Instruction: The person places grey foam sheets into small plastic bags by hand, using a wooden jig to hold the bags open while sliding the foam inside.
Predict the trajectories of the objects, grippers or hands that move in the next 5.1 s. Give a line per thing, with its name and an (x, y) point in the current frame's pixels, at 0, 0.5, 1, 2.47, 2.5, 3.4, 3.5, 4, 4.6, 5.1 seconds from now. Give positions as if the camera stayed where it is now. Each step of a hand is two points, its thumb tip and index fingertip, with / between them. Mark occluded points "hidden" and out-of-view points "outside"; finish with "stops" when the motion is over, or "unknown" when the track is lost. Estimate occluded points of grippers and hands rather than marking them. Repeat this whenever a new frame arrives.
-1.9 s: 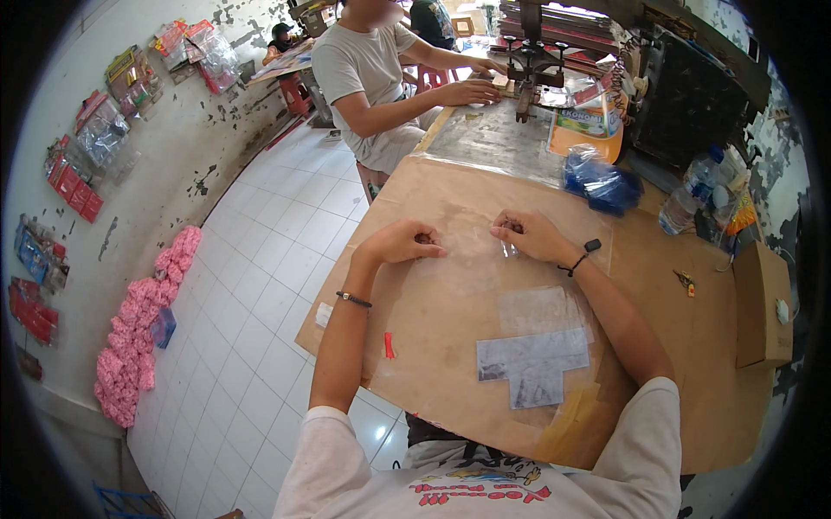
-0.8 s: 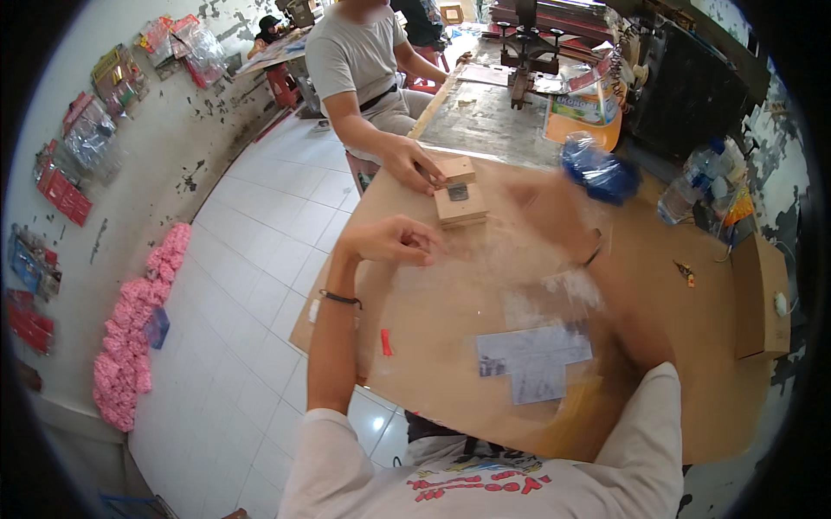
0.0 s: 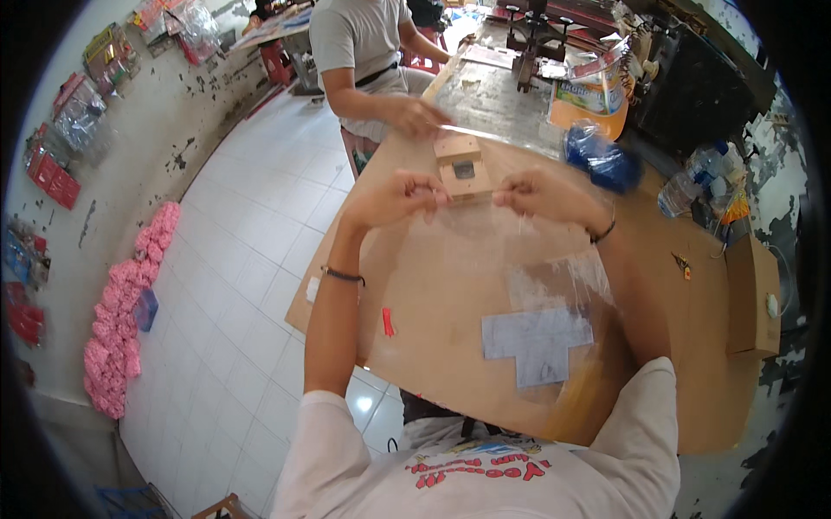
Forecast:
clear T-shaped plastic sheet: (471, 218) (474, 202) (470, 187) stops
small dark grey block: hidden hidden hidden (594, 224) (594, 224) (650, 253) (656, 244) (645, 248) stops
left hand: (442, 201)/(442, 208) (437, 182)/(428, 200) (430, 169)/(423, 187) (455, 172)/(454, 161) (457, 175)/(456, 165) (526, 301)/(537, 257) (522, 300)/(530, 258) (523, 301)/(532, 261) (527, 299)/(536, 262) (528, 297)/(536, 262)
right hand: (493, 202)/(502, 210) (500, 174)/(510, 187) (494, 160)/(505, 176) (614, 124)/(603, 111) (605, 152)/(594, 138) (647, 256)/(647, 245) (653, 249)/(651, 241) (636, 257)/(637, 247) (639, 255)/(640, 248) (647, 255)/(642, 248)

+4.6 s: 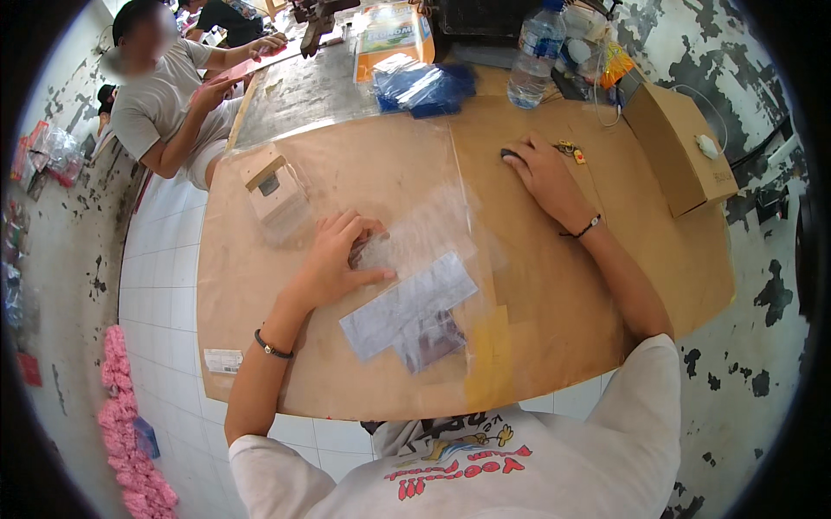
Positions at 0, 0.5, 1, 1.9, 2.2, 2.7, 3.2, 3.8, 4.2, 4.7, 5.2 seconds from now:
clear T-shaped plastic sheet: hidden hidden hidden hidden hidden hidden (405, 242) (382, 240) (429, 215) (393, 246) (366, 216)
small dark grey block: (508, 154) (509, 156) (520, 174) outside outside outside hidden hidden hidden hidden hidden
left hand: (391, 277)/(381, 236) (391, 275)/(381, 235) (396, 277)/(386, 235) (392, 274)/(385, 229) (391, 276)/(384, 232) (393, 278)/(386, 234) (384, 259)/(376, 227) (357, 228)/(368, 227) (368, 244)/(374, 227) (347, 227)/(356, 205) (335, 226)/(344, 218)
right hand: (508, 166)/(507, 158) (516, 162)/(509, 156) (520, 188)/(512, 163) outside outside outside (386, 242)/(369, 218) (386, 223)/(381, 215) (482, 96)/(471, 89) (391, 231)/(391, 227) (376, 212)/(355, 190)

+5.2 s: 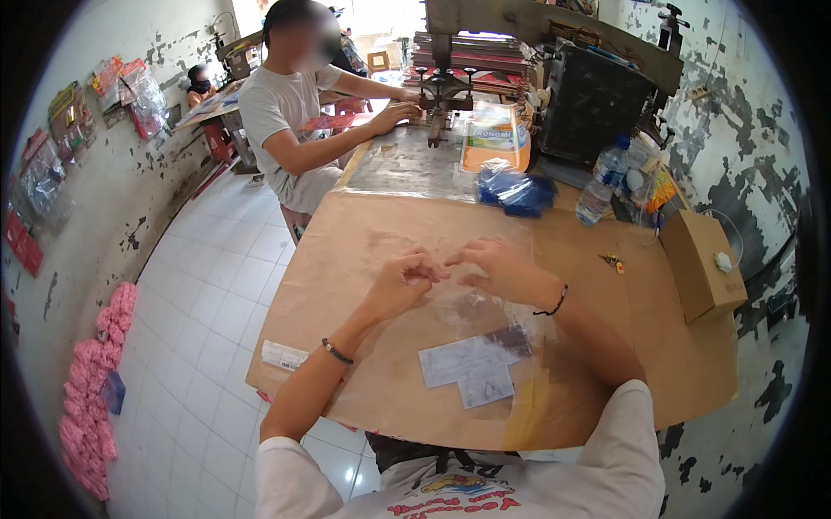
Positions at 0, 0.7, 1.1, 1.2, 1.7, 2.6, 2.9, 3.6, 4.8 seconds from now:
clear T-shaped plastic sheet: (452, 279) (423, 258) (379, 271) (375, 283) (375, 265) (371, 262) (383, 264) (373, 262) (373, 262)
left hand: (425, 280)/(436, 276) (380, 231)/(380, 214) (344, 261)/(343, 271) (342, 271)/(337, 288) (336, 258)/(328, 276) (327, 243)/(323, 251) (392, 249)/(382, 234) (470, 333)/(476, 290) (466, 334)/(475, 305)
right hand: (463, 277)/(452, 256) (457, 240)/(457, 238) (411, 247)/(425, 260) (412, 255)/(426, 267) (404, 237)/(418, 247) (426, 218)/(430, 231) (493, 200)/(483, 195) (587, 58)/(581, 47) (529, 284)/(518, 271)

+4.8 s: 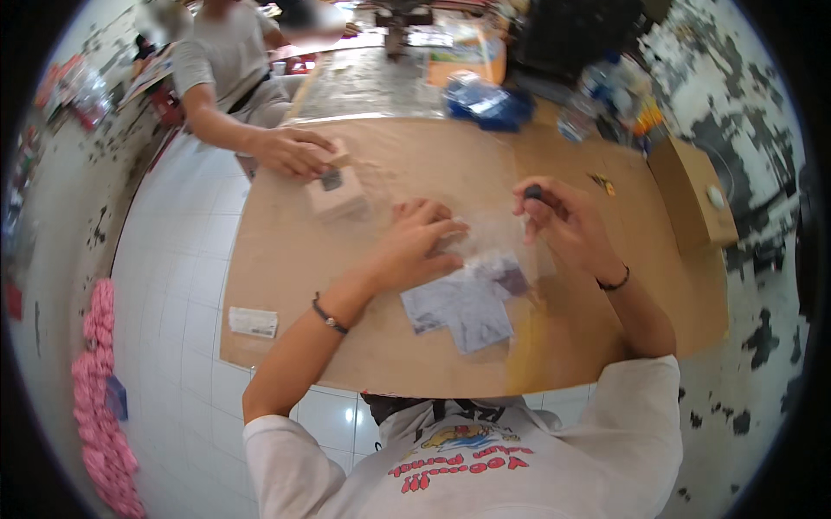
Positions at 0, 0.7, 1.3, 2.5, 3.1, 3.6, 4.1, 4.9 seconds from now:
clear T-shaped plastic sheet: hidden hidden hidden hidden (465, 230) (586, 54) (393, 216) (361, 199)
small dark grey block: (532, 193) (564, 209) (566, 202) (560, 201) stops
left hand: (454, 267)/(461, 233) (443, 271)/(448, 223) (444, 271)/(446, 216) (450, 263)/(448, 218) (444, 238)/(448, 213) (463, 246)/(464, 240) (353, 194)/(358, 195) (316, 198)/(313, 205)
right hand: (526, 209)/(513, 194) (559, 216)/(546, 206) (571, 206)/(552, 189) (547, 210)/(555, 194) (471, 232)/(460, 207) (591, 85)/(583, 96) (385, 199)/(403, 191) (388, 175)/(394, 181)

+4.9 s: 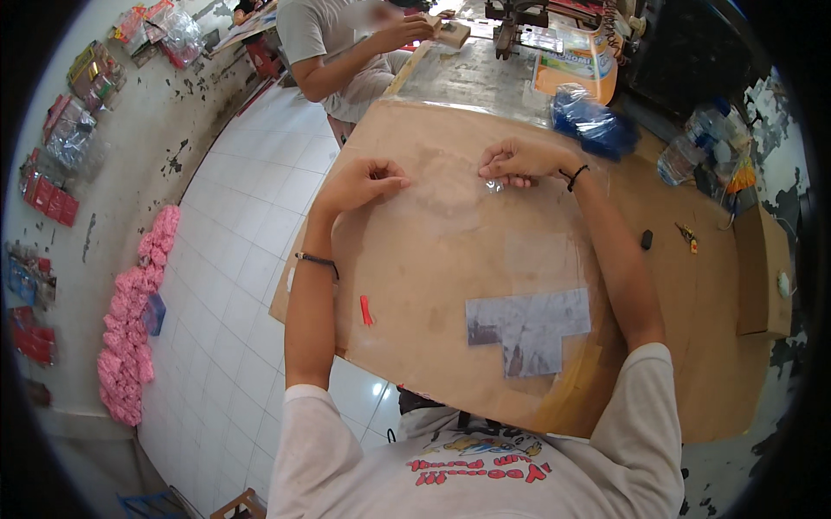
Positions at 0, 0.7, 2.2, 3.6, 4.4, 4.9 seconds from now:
clear T-shaped plastic sheet: (451, 189) (436, 188) (431, 168) (433, 169) (433, 169) hidden
left hand: (406, 178)/(401, 185) (393, 176)/(377, 197) (384, 158)/(382, 173) (362, 151)/(354, 152) (362, 148)/(356, 150) (345, 127)/(343, 129)
right hand: (483, 172)/(487, 180) (476, 161)/(497, 175) (479, 144)/(484, 159) (658, 230)/(656, 217) (645, 32)/(635, 20) (537, 275)/(547, 229)

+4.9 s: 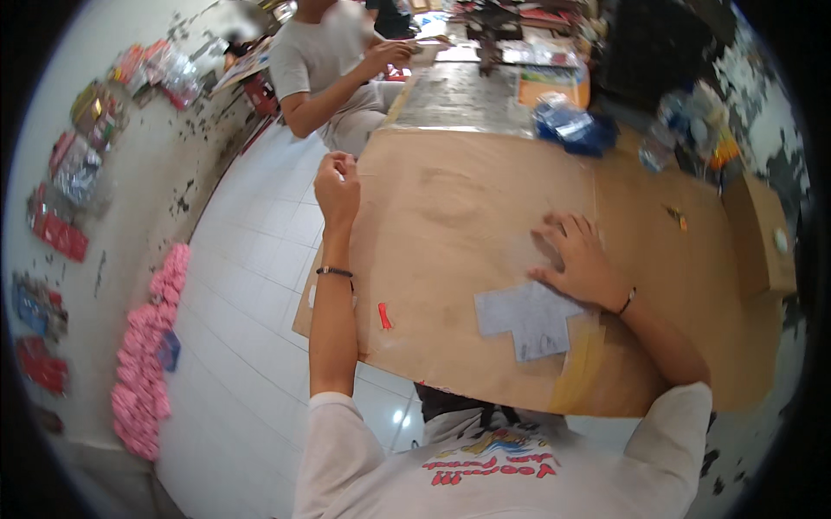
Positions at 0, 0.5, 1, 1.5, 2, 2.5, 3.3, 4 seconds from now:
clear T-shaped plastic sheet: (536, 254) (534, 240) (516, 226) (439, 194) (436, 197) (442, 186) stops
left hand: (351, 158)/(348, 160) (518, 261)/(523, 215) (482, 217)/(482, 208) (412, 187)/(411, 181) (396, 188)/(396, 195) (398, 171)/(399, 182) (403, 192)/(395, 210) (401, 189)/(396, 206)
right hand: (537, 272)/(541, 229) (539, 251)/(548, 215) (539, 243)/(543, 212) (462, 191)/(460, 173) (466, 164)/(466, 162) (474, 153)/(469, 149) (472, 152)/(477, 145) (478, 153)/(481, 142)

